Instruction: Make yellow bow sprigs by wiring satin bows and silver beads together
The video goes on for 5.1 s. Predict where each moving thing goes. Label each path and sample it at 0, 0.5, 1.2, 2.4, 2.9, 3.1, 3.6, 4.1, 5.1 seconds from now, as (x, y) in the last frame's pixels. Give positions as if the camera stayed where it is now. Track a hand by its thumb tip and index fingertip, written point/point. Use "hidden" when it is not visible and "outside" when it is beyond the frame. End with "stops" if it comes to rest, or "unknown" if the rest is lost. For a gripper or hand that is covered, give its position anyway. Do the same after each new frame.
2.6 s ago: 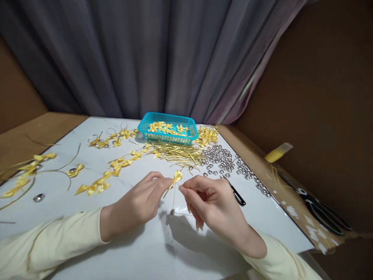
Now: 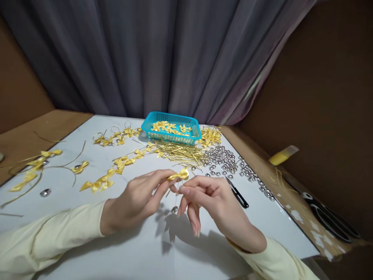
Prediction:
yellow satin bow: (180, 176) (178, 171) (179, 173) (179, 177) (179, 178) (179, 175) (183, 182) (187, 194) (186, 191)
silver bead: (174, 209) (179, 206) (181, 207) (188, 217) (175, 212) (170, 210) (175, 194) (182, 208) (191, 194)
left hand: (170, 180)/(177, 178) (170, 175)/(175, 173) (176, 175)/(176, 181) (169, 192)/(180, 191) (169, 182)/(179, 180) (169, 183)/(181, 181) (171, 184)/(182, 185) (173, 194)/(185, 200) (179, 192)/(185, 201)
right hand: (179, 185)/(179, 207) (181, 187)/(182, 209) (184, 188)/(187, 207) (181, 192)/(183, 205) (180, 185)/(180, 200) (180, 186)/(182, 205) (195, 162)/(195, 183) (175, 180)/(183, 199) (215, 140)/(211, 149)

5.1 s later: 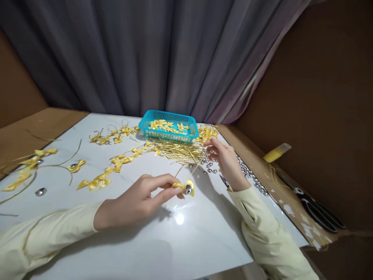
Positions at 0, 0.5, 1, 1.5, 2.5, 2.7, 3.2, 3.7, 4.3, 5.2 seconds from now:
yellow satin bow: (184, 187) (179, 173) (175, 173) (178, 174) (178, 176) (174, 177) (174, 174) (171, 177) (178, 167) (171, 173)
silver bead: (188, 189) (182, 177) (175, 178) (174, 180) (176, 182) (175, 181) (174, 181) (177, 179) (179, 171) hidden
left hand: (177, 188)/(183, 197) (175, 181)/(182, 181) (172, 173)/(175, 182) (174, 173)/(176, 182) (172, 175)/(171, 183) (177, 179)/(173, 183) (176, 172)/(169, 180) (177, 171)/(171, 178) (174, 163)/(175, 163) (169, 170)/(175, 171)
right hand: (211, 138)/(208, 146) (181, 174)/(185, 192) (175, 175)/(176, 186) (175, 184)/(182, 189) (172, 184)/(172, 196) (174, 185)/(173, 196) (170, 184)/(172, 184) (173, 183)/(171, 172) (179, 174)/(178, 173) (174, 180)/(175, 165)

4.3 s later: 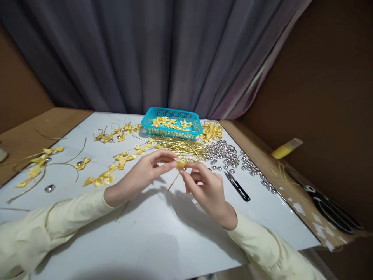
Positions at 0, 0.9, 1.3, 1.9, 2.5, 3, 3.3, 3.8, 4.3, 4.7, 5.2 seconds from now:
yellow satin bow: (181, 164) (174, 170) (172, 174) (172, 177) (163, 202) (163, 196) stops
silver bead: (182, 169) hidden hidden hidden (166, 206) (164, 201) stops
gold wire stem: (175, 179) (175, 179) (175, 179) (175, 179) (173, 179) (186, 182) (178, 164) (169, 179) (151, 209) (152, 205) (143, 168)
left hand: (177, 161)/(178, 160) (172, 168)/(178, 168) (166, 171)/(177, 167) (164, 174)/(176, 173) (160, 194)/(168, 198) (158, 173)/(160, 178) (156, 171)/(159, 175) (139, 154)/(148, 151) (158, 202)/(173, 200) (162, 199)/(174, 199) (155, 168)/(160, 172)
right hand: (182, 172)/(181, 170) (177, 178)/(178, 163) (192, 196)/(202, 194) (209, 215)/(199, 203) (181, 177)/(179, 174) (184, 168)/(186, 168) (190, 176)/(183, 174) (193, 174)/(185, 173) (159, 188)/(164, 193) (158, 185)/(157, 188) (167, 174)/(165, 170)

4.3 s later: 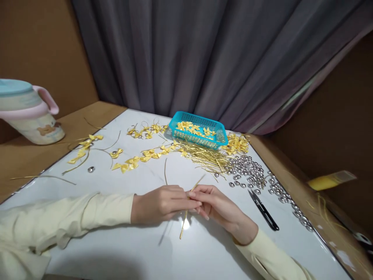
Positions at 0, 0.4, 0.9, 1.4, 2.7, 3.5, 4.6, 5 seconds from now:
gold wire stem: (186, 213) (186, 210) (178, 171) (183, 174) (193, 215) (191, 214) (191, 217) (188, 220)
left hand: (189, 208)/(202, 209) (193, 206)/(202, 208) (185, 173)/(190, 177) (186, 177)/(182, 184) (187, 216)/(181, 219) (187, 222)/(180, 222) (188, 220)/(184, 228) (185, 226)/(183, 229)
right hand: (189, 193)/(192, 200) (189, 190)/(185, 192) (198, 181)/(195, 176) (195, 191)/(192, 192) (191, 219)/(189, 221) (186, 216)/(186, 224) (184, 222)/(187, 236) (188, 229)/(185, 241)

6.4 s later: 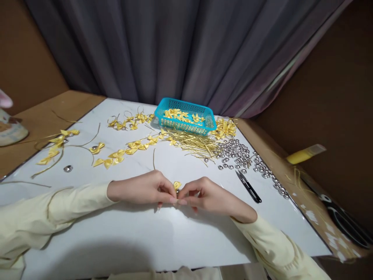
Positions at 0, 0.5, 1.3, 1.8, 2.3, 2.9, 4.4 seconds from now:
yellow satin bow: (177, 186) (177, 186) (177, 186) (177, 186) (177, 186) (176, 189) (199, 193)
silver bead: (178, 191) (178, 191) (178, 191) (178, 191) (178, 193) (178, 194) (202, 186)
gold wire stem: (177, 201) (173, 201) (170, 199) (178, 202) (178, 196) (205, 200) (202, 197)
left hand: (177, 203)/(174, 211) (181, 192)/(179, 204) (181, 185)/(178, 194) (179, 202)/(178, 213) (178, 196)/(177, 203) (177, 187)/(173, 184) (200, 194)/(190, 199)
right hand: (179, 203)/(177, 206) (184, 198)/(178, 196) (186, 187)/(177, 188) (180, 199)/(180, 204) (183, 195)/(177, 200) (215, 208)/(219, 222) (208, 198)/(205, 208)

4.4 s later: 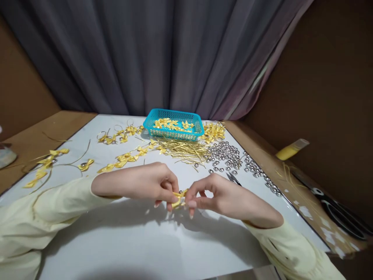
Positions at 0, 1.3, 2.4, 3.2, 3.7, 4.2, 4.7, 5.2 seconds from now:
yellow satin bow: (178, 200) (180, 193) (183, 197) (185, 197) (184, 196) (171, 193) (167, 192) (167, 192)
gold wire stem: (182, 204) (187, 204) (189, 203) (190, 204) (191, 203) (188, 193) (183, 201) (184, 202)
left hand: (179, 201)/(172, 207) (182, 194)/(178, 202) (184, 203)/(181, 207) (185, 197)/(183, 204) (186, 197)/(181, 203) (172, 190)/(163, 198) (185, 202)/(181, 210) (183, 202)/(179, 211)
right hand: (188, 204)/(185, 215) (193, 196)/(187, 202) (197, 200)/(188, 206) (198, 196)/(191, 201) (194, 197)/(190, 203) (191, 197)/(194, 199) (189, 204)/(188, 205) (191, 206)/(188, 206)

